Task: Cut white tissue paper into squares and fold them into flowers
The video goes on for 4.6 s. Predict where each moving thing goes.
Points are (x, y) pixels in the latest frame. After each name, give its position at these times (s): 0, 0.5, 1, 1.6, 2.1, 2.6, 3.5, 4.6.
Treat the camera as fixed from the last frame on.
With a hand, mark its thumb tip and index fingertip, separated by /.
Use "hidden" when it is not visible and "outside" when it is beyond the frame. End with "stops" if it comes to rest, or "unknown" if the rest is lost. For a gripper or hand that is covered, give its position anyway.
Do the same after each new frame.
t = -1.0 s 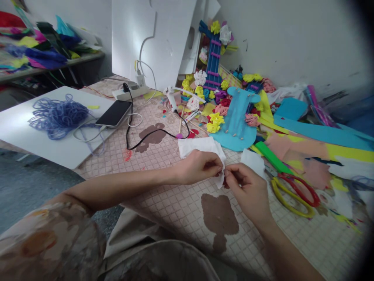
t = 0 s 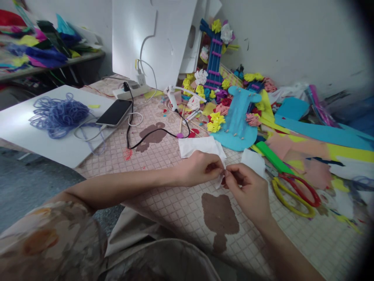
left hand: (219, 171)/(221, 173) (220, 171)/(222, 173) (219, 171)/(221, 174) (218, 170)/(220, 172) (219, 169)/(220, 172) (219, 170)/(219, 171) (224, 163)/(217, 165) (221, 164)/(215, 166)

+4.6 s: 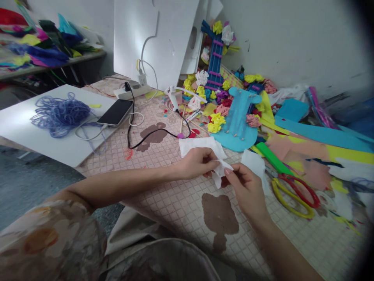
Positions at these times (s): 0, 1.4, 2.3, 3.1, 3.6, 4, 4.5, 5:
white tissue paper piece: (220, 170) (223, 166) (224, 161) (225, 160) stops
left hand: (221, 165)/(215, 167) (225, 172)/(215, 173) (226, 162)/(217, 167) (225, 164)/(221, 169) (226, 164)/(220, 169) (231, 170)/(217, 172) (225, 164)/(216, 170) (225, 162)/(217, 168)
right hand: (225, 169)/(225, 176) (229, 167)/(228, 172) (227, 167)/(226, 171) (228, 166)/(229, 169) (225, 169)/(224, 170) (223, 169)/(224, 174) (227, 167)/(228, 169) (229, 166)/(229, 170)

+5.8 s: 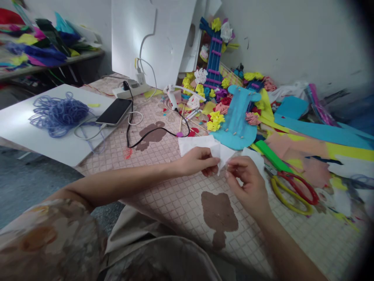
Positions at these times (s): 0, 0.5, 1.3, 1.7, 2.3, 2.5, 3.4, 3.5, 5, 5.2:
white tissue paper piece: (223, 155) (223, 158) (221, 159) (222, 161) (215, 174) (209, 180) (211, 184) (211, 185) (219, 191) (218, 189)
left hand: (223, 161)/(216, 166) (224, 163)/(215, 169) (224, 164)/(213, 169) (223, 159)/(214, 166) (225, 170)/(222, 170) (225, 172)/(223, 171) (227, 167)/(222, 163) (227, 167)/(222, 163) (224, 176)/(227, 167) (222, 176)/(227, 165)
right hand: (227, 172)/(227, 164) (224, 173)/(221, 172) (225, 173)/(221, 176) (225, 173)/(219, 172) (227, 175)/(227, 175) (232, 174)/(229, 174) (236, 168)/(234, 169) (235, 168)/(232, 168) (226, 170)/(227, 171) (227, 168)/(228, 166)

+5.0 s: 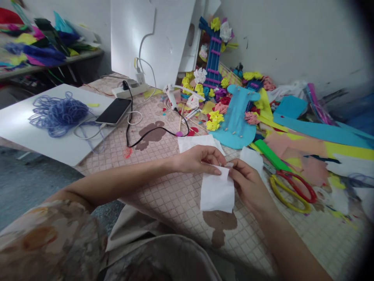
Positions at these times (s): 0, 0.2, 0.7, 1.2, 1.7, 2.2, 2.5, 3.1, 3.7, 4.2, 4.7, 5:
white tissue paper piece: (218, 190) (217, 187) (219, 183) (219, 180) (221, 169) (229, 160) (223, 165) (218, 165) (219, 163) (217, 169) (219, 162) (220, 157)
left hand: (223, 175)/(226, 166) (221, 175)/(226, 164) (215, 170)/(220, 173) (212, 168)/(220, 176) (214, 151)/(219, 147) (228, 165)/(214, 164) (222, 164)/(209, 164) (220, 161)/(205, 161) (220, 155)/(210, 157) (220, 158)/(212, 161) (216, 148)/(210, 150) (213, 143)/(208, 147)
right hand: (225, 169)/(226, 170) (226, 166)/(227, 165) (233, 163)/(235, 157) (227, 164)/(226, 155) (230, 165)/(234, 153) (226, 169)/(236, 154) (221, 167)/(220, 157) (226, 162)/(223, 160) (230, 161)/(228, 161) (226, 164)/(225, 166) (235, 158)/(235, 160) (240, 156)/(238, 156)

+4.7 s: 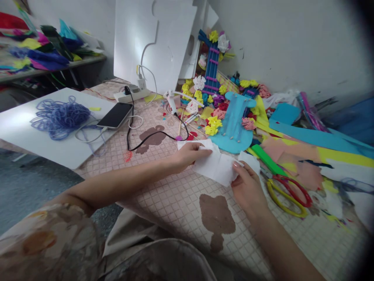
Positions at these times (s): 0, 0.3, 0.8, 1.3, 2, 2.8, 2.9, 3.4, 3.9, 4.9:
white tissue paper piece: (217, 166) (218, 161) (221, 159) (222, 158) (222, 159) (223, 158) (223, 158) (224, 157) (223, 157) (218, 180)
left hand: (214, 152)/(209, 154) (212, 148)/(207, 152) (211, 148)/(205, 149) (211, 146)/(207, 146) (218, 163)/(213, 161) (213, 161)/(211, 156) (212, 162)/(210, 156) (209, 161)/(208, 156) (209, 161)/(209, 156) (218, 171)/(212, 171)
right hand: (233, 163)/(233, 164) (237, 161)/(235, 160) (241, 161)/(238, 165) (242, 160)/(239, 163) (234, 161)/(230, 157) (236, 163)/(237, 159) (237, 162)/(237, 159) (239, 161)/(240, 159) (239, 161)/(240, 158) (253, 167)/(232, 173)

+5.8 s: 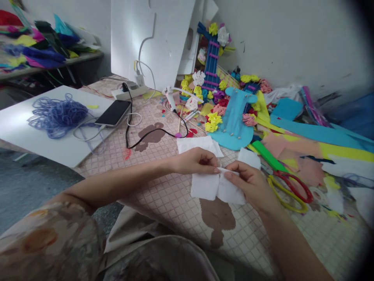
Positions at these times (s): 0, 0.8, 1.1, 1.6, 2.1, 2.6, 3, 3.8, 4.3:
white tissue paper piece: (218, 184) (215, 184) (216, 183) (215, 182) (211, 184) (210, 183) (211, 180) stops
left hand: (220, 174)/(216, 175) (220, 172)/(214, 173) (220, 171)/(213, 172) (221, 167)/(212, 170) (218, 172)/(214, 173) (218, 171)/(211, 173) (219, 165)/(210, 168) (219, 170)/(209, 172) (219, 170)/(208, 171)
right hand: (225, 173)/(226, 175) (224, 172)/(226, 175) (226, 171)/(229, 174) (229, 168)/(229, 171) (220, 174)/(220, 160) (216, 172)/(215, 161) (219, 169)/(218, 158) (219, 167)/(217, 156) (219, 165)/(221, 156)

